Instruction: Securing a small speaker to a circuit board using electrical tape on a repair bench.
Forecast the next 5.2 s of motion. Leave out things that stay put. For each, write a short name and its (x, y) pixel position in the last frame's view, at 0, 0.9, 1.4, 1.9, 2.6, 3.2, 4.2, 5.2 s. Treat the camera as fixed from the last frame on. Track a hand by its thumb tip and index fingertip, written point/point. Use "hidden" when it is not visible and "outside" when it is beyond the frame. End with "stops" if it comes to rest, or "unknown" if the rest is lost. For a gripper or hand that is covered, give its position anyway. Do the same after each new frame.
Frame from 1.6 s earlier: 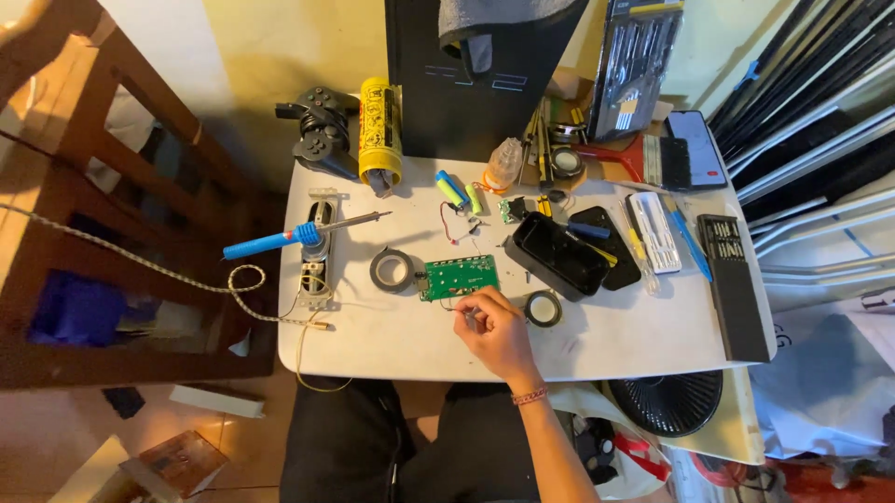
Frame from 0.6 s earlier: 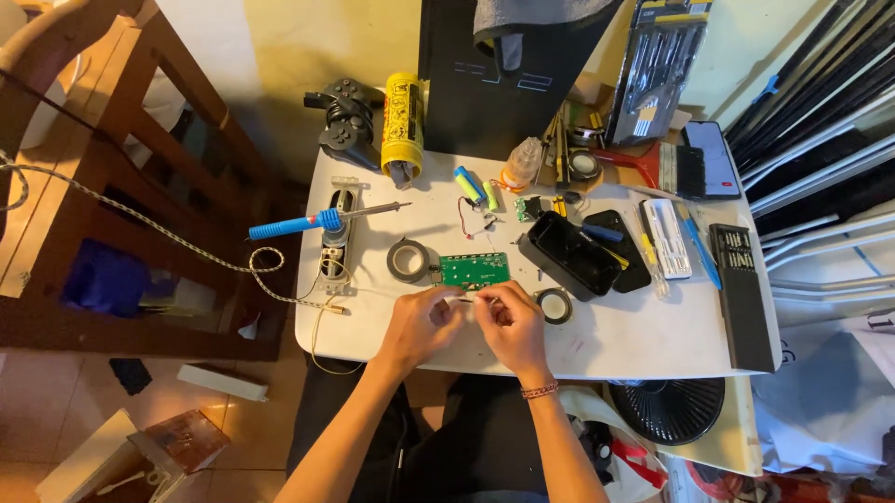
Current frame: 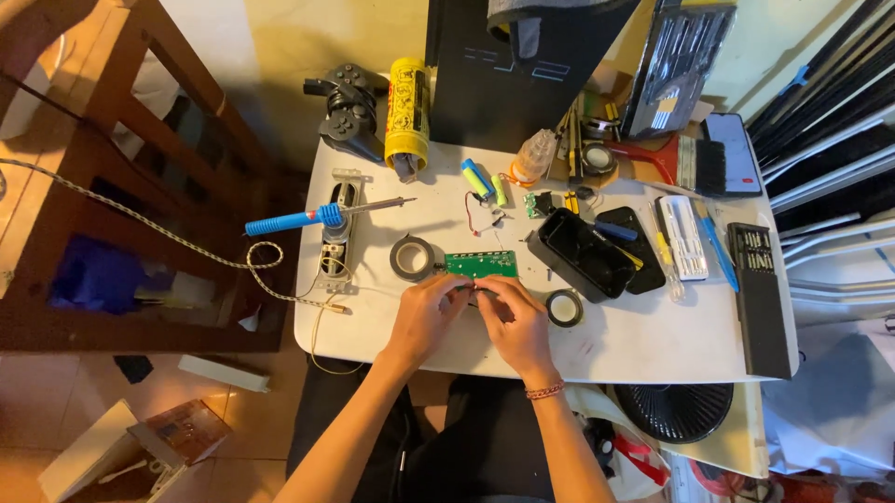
thin speaker wires: (474, 289) (473, 299) (477, 299) (472, 300) (469, 302) (460, 300) (466, 315) (493, 314)
left hand: (467, 293)/(474, 283) (466, 293)/(471, 288) (469, 302)/(467, 292) (461, 294)/(462, 290) (463, 295)/(463, 292) (454, 291)/(456, 288) (459, 286)/(458, 285) (465, 289)/(452, 301)
right hand: (480, 290)/(474, 284) (481, 289)/(476, 285) (482, 290)/(476, 288) (481, 290)/(474, 292) (479, 292)/(472, 294) (471, 289)/(466, 295) (483, 291)/(484, 273) (497, 260)/(501, 265)

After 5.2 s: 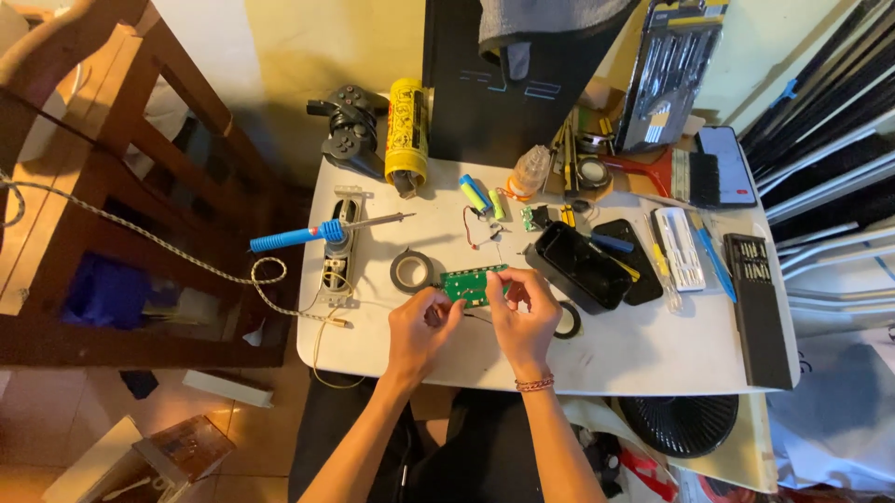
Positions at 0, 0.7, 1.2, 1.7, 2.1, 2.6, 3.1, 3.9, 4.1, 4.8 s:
roll of black electrical tape: (411, 271) (411, 271) (411, 271) (408, 268) (418, 274) (441, 281) (433, 295) (432, 297) (429, 298) (423, 307)
left hand: (463, 301)/(450, 313) (460, 297)/(450, 311) (411, 288)/(410, 308) (387, 288)/(393, 298) (405, 274)/(413, 272) (437, 288)/(437, 283) (435, 293)/(437, 292) (441, 294)/(443, 292) (437, 297)/(441, 296) (428, 306)/(429, 303)
right hand: (494, 273)/(498, 278) (529, 228)/(526, 219) (429, 279)/(422, 275) (397, 290)/(395, 275) (414, 301)/(412, 289) (449, 287)/(457, 273) (451, 294)/(449, 298) (453, 297)/(461, 273) (447, 301)/(445, 288) (446, 305)/(441, 303)

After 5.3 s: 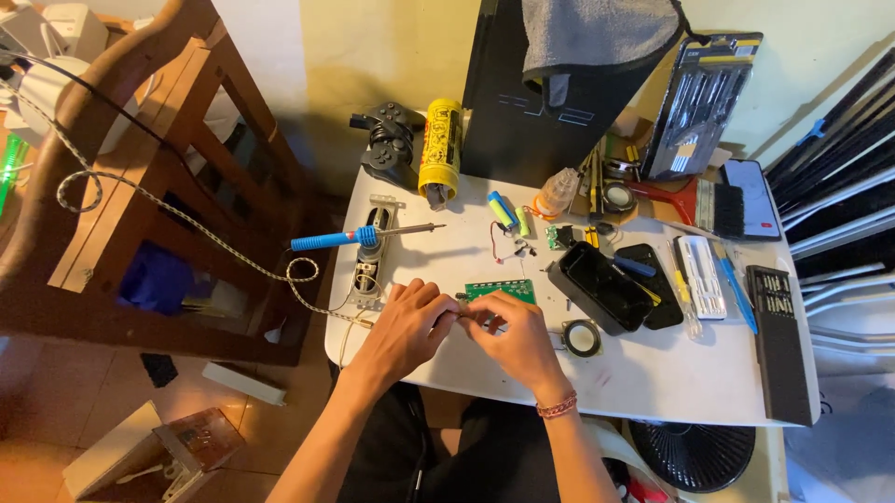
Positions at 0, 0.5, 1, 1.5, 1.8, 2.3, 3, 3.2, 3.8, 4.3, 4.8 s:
roll of black electrical tape: (447, 317) (432, 321) (401, 281) (437, 311) (429, 304) (417, 291) stops
small piece of black tape: hidden hidden hidden hidden (498, 309) (506, 313) (526, 310) (518, 308) (499, 312) stops
left hand: (452, 317)/(449, 320) (456, 320)/(453, 324) (422, 288)/(422, 290) (447, 317)/(453, 272) (451, 311)/(454, 285) (489, 310)/(489, 307) (476, 319)/(474, 284) (484, 314)/(485, 291) (488, 317)/(489, 304) (483, 311)/(485, 307) (474, 305)/(475, 302)
right hand: (464, 322)/(461, 316) (469, 320)/(458, 331) (454, 404)/(462, 409) (480, 318)/(489, 291) (497, 311)/(501, 297) (507, 321)/(512, 295) (524, 314)/(525, 317) (521, 314)/(524, 317) (507, 320)/(507, 317) (499, 321)/(499, 320) (512, 314)/(513, 293)

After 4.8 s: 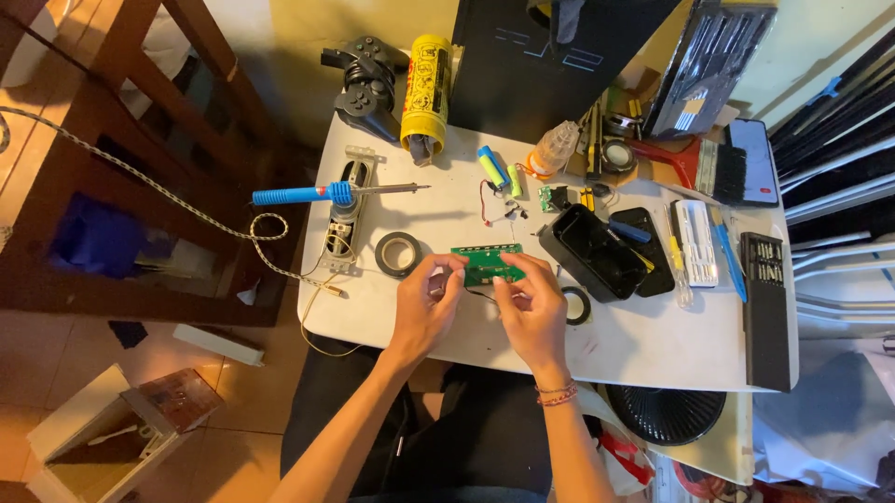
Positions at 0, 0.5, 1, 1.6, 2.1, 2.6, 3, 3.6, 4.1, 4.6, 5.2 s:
left hand: (460, 269)/(461, 266) (467, 275)/(461, 247) (468, 276)/(463, 252) (471, 272)/(471, 273) (471, 273)/(471, 265) (475, 270)/(474, 265) (477, 272)/(476, 265) (475, 273)/(477, 273) (472, 276)/(473, 273) stops
right hand: (500, 279)/(502, 256) (487, 277)/(481, 267) (491, 272)/(482, 271) (495, 275)/(491, 271) (501, 271)/(491, 267) (501, 272)/(489, 271) stops

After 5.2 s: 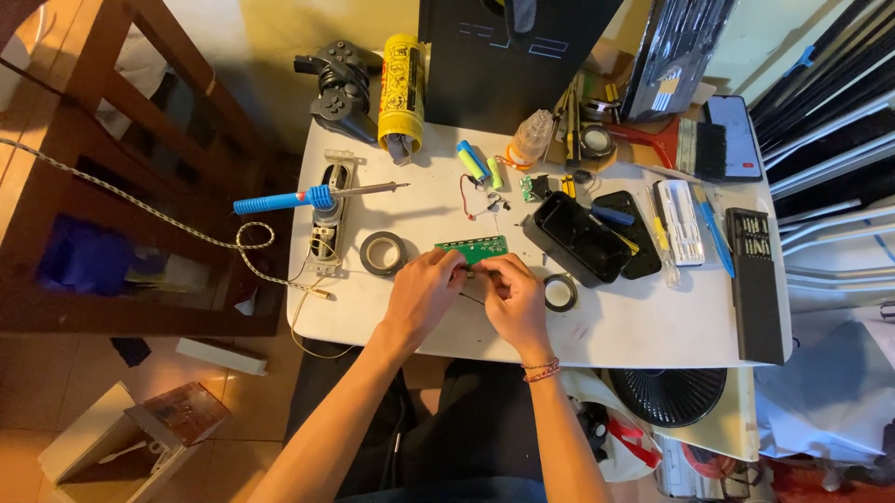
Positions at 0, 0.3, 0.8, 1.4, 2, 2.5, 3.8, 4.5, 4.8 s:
left hand: (458, 275)/(458, 267) (457, 272)/(460, 261) (463, 276)/(461, 258) (463, 267)/(459, 256) (464, 261)/(459, 256) (463, 259)/(456, 244) (457, 263)/(450, 251) (457, 268)/(459, 257) (456, 273)/(461, 267)

